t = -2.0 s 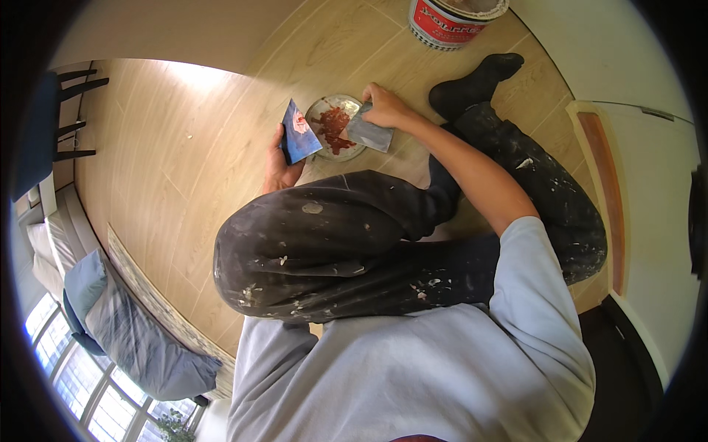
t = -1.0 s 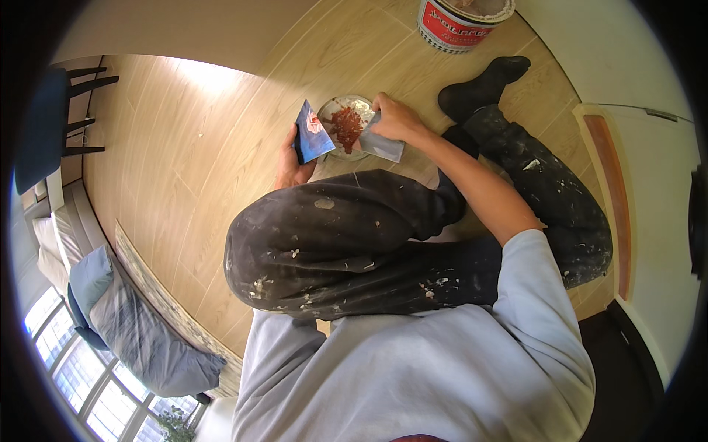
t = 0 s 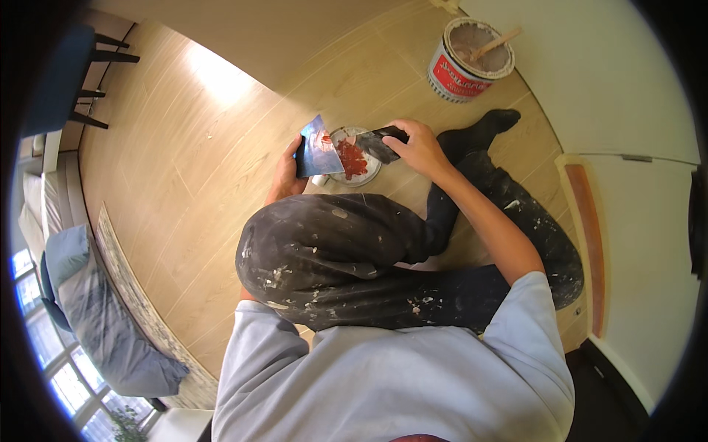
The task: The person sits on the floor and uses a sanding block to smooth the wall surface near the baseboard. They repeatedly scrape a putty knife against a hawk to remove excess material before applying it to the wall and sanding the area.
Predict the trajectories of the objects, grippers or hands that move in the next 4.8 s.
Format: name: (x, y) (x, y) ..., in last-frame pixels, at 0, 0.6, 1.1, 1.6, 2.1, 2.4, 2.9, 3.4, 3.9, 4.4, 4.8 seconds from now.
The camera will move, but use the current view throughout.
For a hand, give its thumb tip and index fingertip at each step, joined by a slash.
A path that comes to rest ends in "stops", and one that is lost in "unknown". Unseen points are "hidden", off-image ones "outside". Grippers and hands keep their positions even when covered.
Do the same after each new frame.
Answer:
blue steel scraper blade: (317, 151) (346, 102) (501, 247) (554, 320) (549, 305) (576, 236) (588, 226) (598, 264) (590, 269) (589, 269) (588, 289)
gray stained scraper blade: (379, 144) (423, 98) (607, 309) (604, 379) (586, 325) (619, 280) (626, 257) (619, 284) (611, 281) (612, 281) (606, 307)
round lid with red pigment: (354, 158) (354, 158) (354, 158) (354, 158) (354, 158) (354, 158) (354, 158) (354, 158) (286, 158) (208, 165) (281, 163)
small white pigment bottle: (320, 180) (320, 180) (320, 180) (320, 180) (320, 180) (320, 180) (320, 180) (287, 177) (280, 176) (229, 186) (297, 184)
left hand: (297, 136)/(311, 136) (325, 51)/(344, 63) (558, 166)/(556, 184) (604, 295)/(591, 294) (581, 268)/(584, 277) (501, 210)/(542, 180) (540, 263)/(556, 203) (289, 168)/(283, 165) (274, 170)/(271, 169) (211, 179)/(210, 182) (272, 185)/(259, 172)
right hand: (388, 141)/(387, 128) (470, 137)/(433, 114) (583, 329)/(593, 346) (585, 387)/(591, 396) (567, 343)/(579, 343) (611, 311)/(611, 271) (601, 284)/(594, 236) (605, 300)/(603, 282) (598, 301)/(596, 286) (596, 303)/(596, 279) (590, 323)/(594, 295)

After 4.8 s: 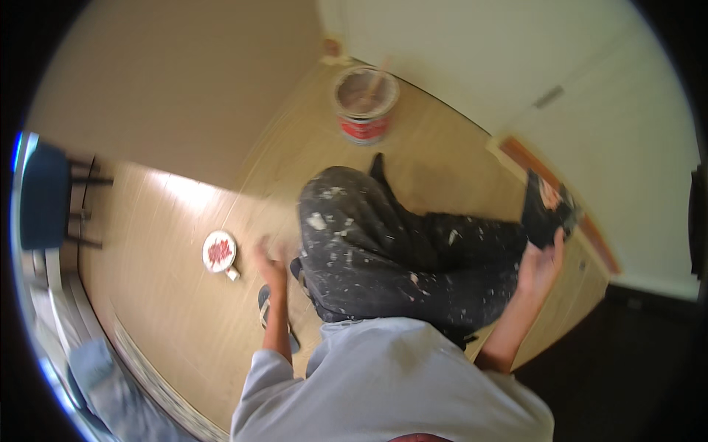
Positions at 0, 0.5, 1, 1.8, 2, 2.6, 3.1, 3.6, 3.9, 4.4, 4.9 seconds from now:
blue steel scraper blade: (544, 210) (527, 214) (540, 181) (521, 126) (560, 192) (580, 294) (608, 294) (614, 252) (600, 224) (583, 221) (537, 226)
gray stained scraper blade: (569, 212) (563, 206) (566, 171) (546, 102) (585, 189) (609, 310) (635, 302) (643, 249) (630, 217) (619, 212) (577, 207)
red-labeled putty can with stir stick: (365, 103) (365, 103) (365, 103) (365, 103) (365, 103) (492, 146) (525, 179) (546, 248) stops
dark flat sanding block: hidden hidden hidden hidden hidden hidden hidden hidden (327, 277) (337, 286) (334, 309)
left hand: (279, 245)/(266, 238) (286, 297)/(279, 286) (245, 132)/(243, 123) (370, 43)/(350, 58) (410, 63)/(401, 83) (455, 101)/(471, 131) (517, 147)/(518, 176) (471, 61)/(487, 63) (262, 209)/(270, 199) (346, 297)/(323, 269) (331, 320)/(317, 310)
right hand: (562, 231)/(554, 212) (552, 228)/(550, 219) (562, 188)/(554, 177) (541, 131)/(532, 117) (574, 211)/(570, 200) (594, 317)/(598, 311) (618, 313)/(622, 296) (625, 269)/(629, 253) (616, 238)/(616, 219) (606, 235)/(603, 214) (567, 234)/(568, 215)

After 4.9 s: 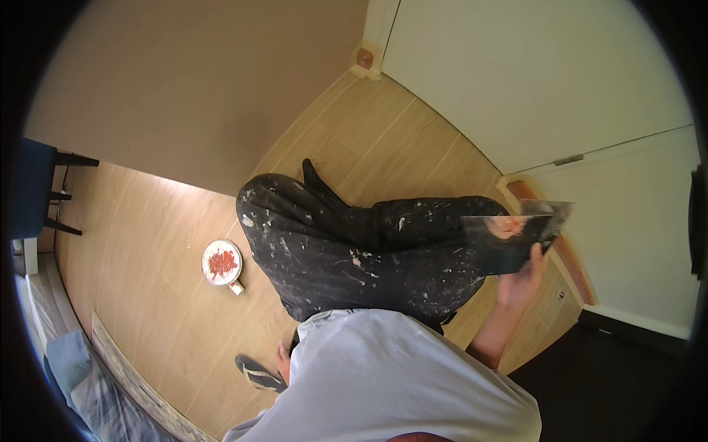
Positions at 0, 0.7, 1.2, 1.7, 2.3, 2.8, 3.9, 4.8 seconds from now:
blue steel scraper blade: (503, 241) (356, 170) (333, 153) (376, 173) (372, 215) (377, 186) (385, 193) (390, 170)
gray stained scraper blade: (549, 217) (439, 163) (423, 174) (418, 177) (478, 196) (407, 233) (444, 183) (470, 188)
left hand: (294, 351)/(278, 342) (341, 196)/(352, 190) (309, 163)/(314, 149) (371, 182)/(373, 174) (349, 190)/(366, 184) (362, 177)/(392, 184) (370, 161)/(382, 175) (355, 150)/(377, 145)
right hand: (539, 247)/(538, 226) (455, 177)/(445, 163) (441, 180)/(432, 169) (428, 177)/(423, 168) (469, 224)/(474, 188) (418, 247)/(398, 241) (472, 195)/(436, 183) (448, 221)/(472, 175)

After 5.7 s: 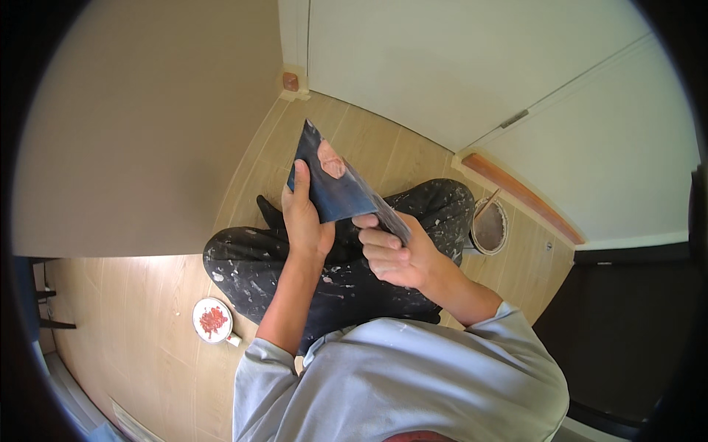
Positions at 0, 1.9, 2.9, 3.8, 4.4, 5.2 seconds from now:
blue steel scraper blade: (329, 180) (333, 230) (333, 220) (340, 213) (332, 210) (343, 178)
gray stained scraper blade: (382, 210) (390, 189) (373, 210) (389, 183) (378, 208) (378, 181)
left hand: (297, 161)/(314, 154) (314, 201)/(334, 194) (309, 191)/(328, 186) (319, 188)/(332, 204) (308, 186)/(328, 174) (293, 170)/(313, 158)
right hand: (377, 202)/(378, 224) (407, 217)/(387, 205) (407, 226)/(375, 220) (423, 202)/(392, 198) (397, 225)/(373, 225) (354, 199)/(350, 171)

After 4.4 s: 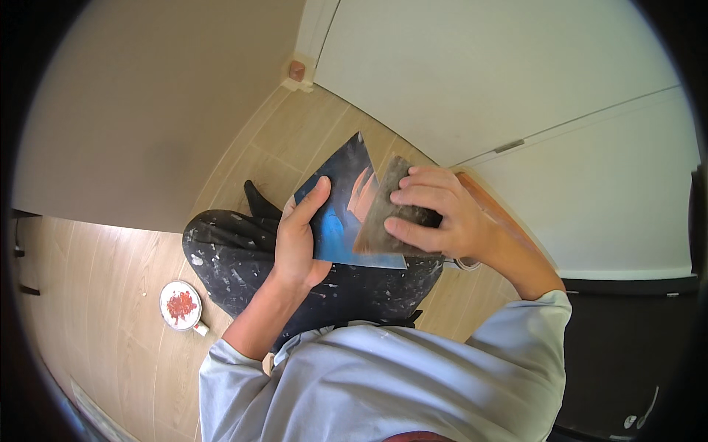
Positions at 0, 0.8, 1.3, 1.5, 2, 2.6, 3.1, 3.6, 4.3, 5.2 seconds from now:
blue steel scraper blade: (343, 207) (359, 177) (333, 157) (349, 171) (348, 205) (349, 208) (348, 206) (349, 207) (351, 203) (338, 161)
gray stained scraper blade: (393, 212) (391, 186) (390, 173) (396, 168) (383, 245) (409, 170) (406, 184) (426, 157) (409, 190) (434, 175)
left hand: (324, 178)/(343, 170) (312, 159)/(332, 150) (319, 165)/(328, 157) (348, 187)/(348, 187) (334, 182)/(354, 182) (334, 184)/(342, 189) (337, 181)/(346, 189) (327, 181)/(340, 181) (333, 173)/(347, 170) (293, 151)/(315, 145)
right hand: (406, 232)/(389, 229) (359, 199)/(360, 170) (407, 171)/(397, 161) (414, 167)/(403, 157) (389, 265)/(388, 264) (433, 202)/(402, 192) (424, 215)/(394, 206) (439, 194)/(412, 180) (429, 219)/(404, 214) (441, 188)/(436, 166)

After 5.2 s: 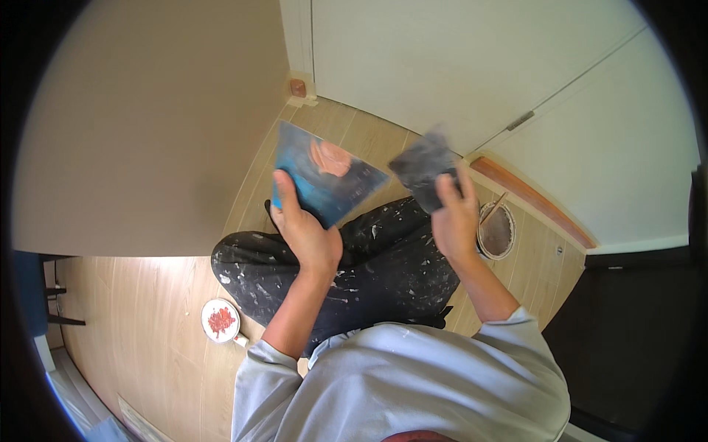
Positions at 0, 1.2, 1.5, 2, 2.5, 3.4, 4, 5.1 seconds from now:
blue steel scraper blade: (323, 175) (342, 224) (320, 205) (285, 202) (283, 183) (227, 296) stops
gray stained scraper blade: (427, 168) (376, 209) (423, 150) (373, 172) (361, 154) (300, 113) (300, 112) (299, 96)
left hand: (276, 175)/(301, 163) (327, 194)/(349, 189) (283, 193)/(305, 180) (278, 231)/(277, 192) (275, 201)/(274, 182) (217, 278)/(218, 289) stops
right hand: (435, 180)/(429, 158) (402, 232)/(369, 231) (434, 168)/(412, 142) (410, 156)/(370, 168) (390, 146)/(354, 143) (298, 113)/(300, 115) (298, 108)/(299, 109) (291, 90)/(295, 91)

